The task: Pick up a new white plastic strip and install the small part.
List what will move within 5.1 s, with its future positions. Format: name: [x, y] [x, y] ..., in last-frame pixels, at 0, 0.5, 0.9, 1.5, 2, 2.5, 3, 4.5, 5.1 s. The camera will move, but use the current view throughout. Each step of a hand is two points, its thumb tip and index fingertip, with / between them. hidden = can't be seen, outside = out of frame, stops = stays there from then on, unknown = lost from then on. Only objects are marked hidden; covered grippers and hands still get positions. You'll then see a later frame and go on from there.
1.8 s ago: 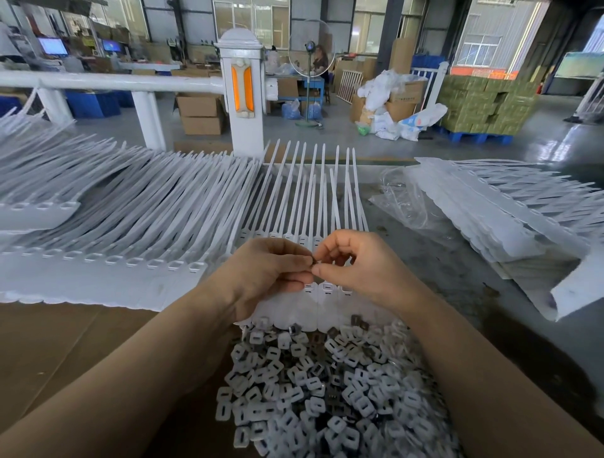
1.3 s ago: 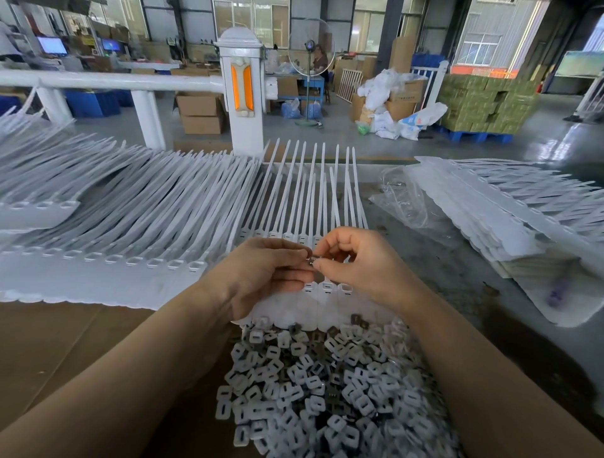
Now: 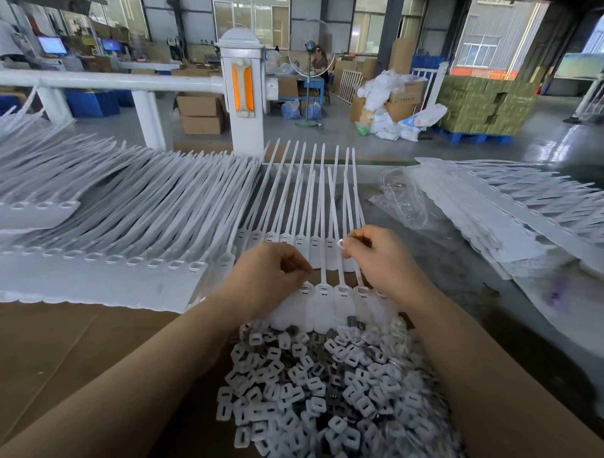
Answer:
small metal locking clip: [341, 243] hidden hidden hidden [315, 255] [315, 256] [315, 257] [367, 287] [366, 289]
left hand: [306, 271]/[315, 272] [292, 263]/[298, 265] [291, 264]/[298, 265] [295, 266]/[302, 266] [311, 250]/[313, 244] [310, 252]/[310, 245] [312, 252]/[310, 244] [341, 301]/[333, 280] [341, 301]/[334, 282]
right hand: [345, 237]/[341, 248] [339, 276]/[346, 282] [344, 283]/[344, 290] [346, 275]/[340, 276] [318, 258]/[316, 257] [316, 255]/[313, 256] [317, 257]/[316, 254] [362, 288]/[364, 287] [361, 294]/[366, 289]

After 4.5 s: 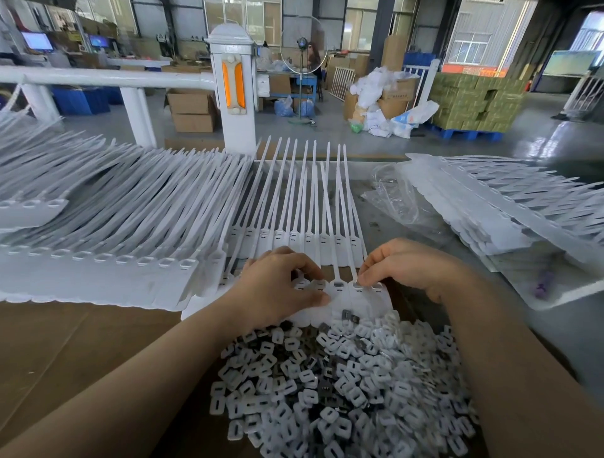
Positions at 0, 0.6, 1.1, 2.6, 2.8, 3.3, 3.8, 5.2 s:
small metal locking clip: [359, 282] [358, 284] [358, 283] hidden [337, 261] [328, 261] [333, 251] [375, 284]
left hand: [333, 296]/[326, 276] [333, 296]/[326, 277] [340, 290]/[341, 274] [346, 288]/[353, 280] [332, 266]/[336, 260] [328, 262]/[329, 256] [331, 260]/[329, 246] [350, 311]/[346, 280]
right hand: [354, 283]/[356, 282] [353, 289]/[358, 284] [358, 278]/[357, 278] [351, 256]/[353, 261] [336, 263]/[335, 255] [328, 271]/[330, 260] [333, 250]/[332, 257] [376, 286]/[395, 287]

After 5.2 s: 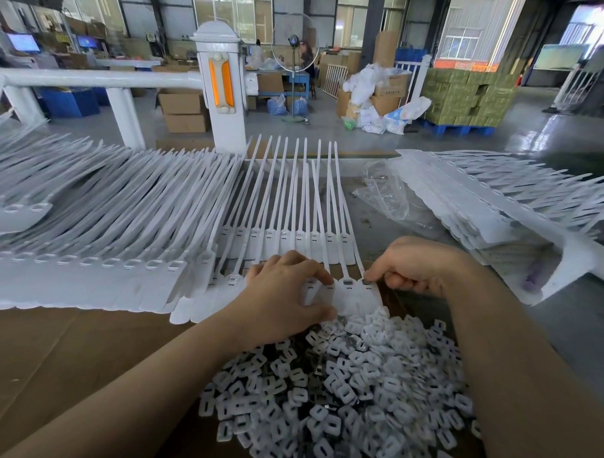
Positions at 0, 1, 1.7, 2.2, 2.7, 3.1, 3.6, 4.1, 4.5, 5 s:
small white plastic insert: hidden hidden [356, 321] [339, 304] [326, 279] [321, 276] [321, 259] [328, 270] [328, 281] [327, 281]
left hand: [339, 308]/[336, 277] [341, 297]/[348, 285] [358, 319]/[358, 317] [335, 303]/[338, 293] [321, 276]/[319, 268] [319, 269]/[314, 262] [320, 265]/[313, 255] [318, 277]/[315, 268] [316, 285]/[318, 283] [318, 283]/[324, 274]
right hand: [366, 282]/[385, 282] [353, 258]/[361, 267] [344, 241]/[348, 251] [334, 258]/[334, 263] [327, 282]/[326, 269] [319, 288]/[321, 270] [319, 254]/[322, 261] [321, 261]/[326, 267] [322, 274]/[328, 279] [324, 277]/[334, 278]

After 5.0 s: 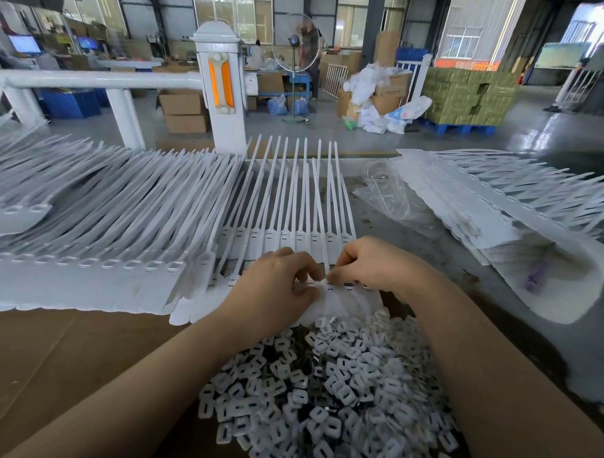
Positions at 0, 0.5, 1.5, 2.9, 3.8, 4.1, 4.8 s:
small white plastic insert: hidden hidden hidden [312, 270] [338, 272] [350, 279] [348, 282]
left hand: [318, 284]/[324, 275] [324, 286]/[345, 270] [340, 342]/[345, 341] [308, 268]/[312, 268] [325, 292]/[321, 284] [331, 296]/[327, 286] [331, 299]/[328, 286]
right hand: [323, 277]/[334, 278] [329, 257]/[333, 271] [333, 252]/[337, 264] [317, 260]/[315, 264] [332, 267]/[336, 269] [348, 274]/[351, 276] [344, 279]/[346, 275]

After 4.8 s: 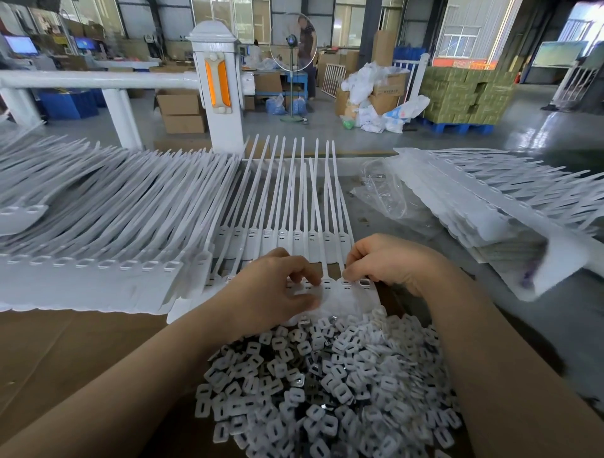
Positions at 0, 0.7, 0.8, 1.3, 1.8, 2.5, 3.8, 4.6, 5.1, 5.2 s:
small metal locking clip: hidden [333, 321] [333, 320] [318, 270] [314, 266] [326, 266] [358, 273] [358, 276] hidden hidden
left hand: [328, 297]/[325, 284] [326, 322]/[337, 312] [326, 324]/[340, 314] [317, 274]/[315, 272] [304, 266]/[307, 270] [324, 261]/[320, 269] [329, 297]/[330, 268] stops
right hand: [342, 278]/[343, 273] [341, 280]/[341, 277] [340, 280]/[342, 278] [333, 264]/[330, 262] [310, 257]/[310, 264] [321, 259]/[322, 263] [357, 269]/[363, 273] [355, 273]/[355, 273] [365, 262]/[362, 261] [360, 264]/[359, 263]

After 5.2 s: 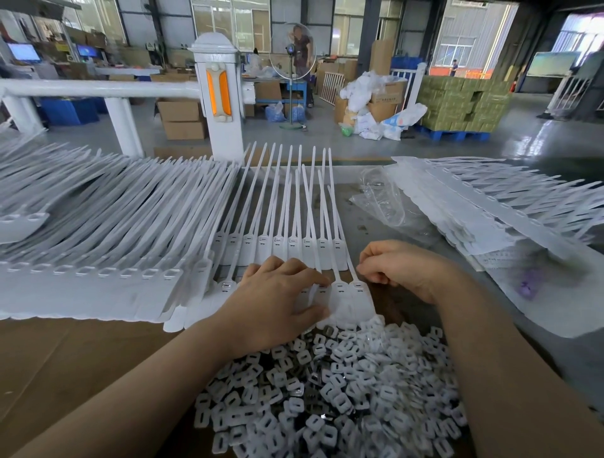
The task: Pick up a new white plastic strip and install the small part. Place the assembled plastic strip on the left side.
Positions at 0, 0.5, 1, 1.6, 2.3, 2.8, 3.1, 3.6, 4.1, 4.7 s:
white plastic strip of seal ties: [282, 282] [282, 282] [282, 282] [282, 282] [286, 277] [313, 259] [334, 237] [315, 229] [302, 238] [299, 231]
left hand: [329, 308]/[331, 276] [330, 306]/[333, 278] [333, 324]/[346, 276] [362, 349]/[378, 306] [368, 344]/[385, 298] [370, 331]/[383, 289] [324, 303]/[356, 267] [280, 275]/[296, 249] [284, 274]/[296, 257] [292, 275]/[291, 261]
right hand: [360, 273]/[359, 272] [351, 285]/[356, 278] [349, 285]/[358, 281] [354, 248]/[363, 273] [341, 257]/[352, 265] [380, 220]/[376, 227] [410, 209]/[405, 218] [390, 207]/[381, 218] [358, 233]/[373, 215] [328, 260]/[320, 259]

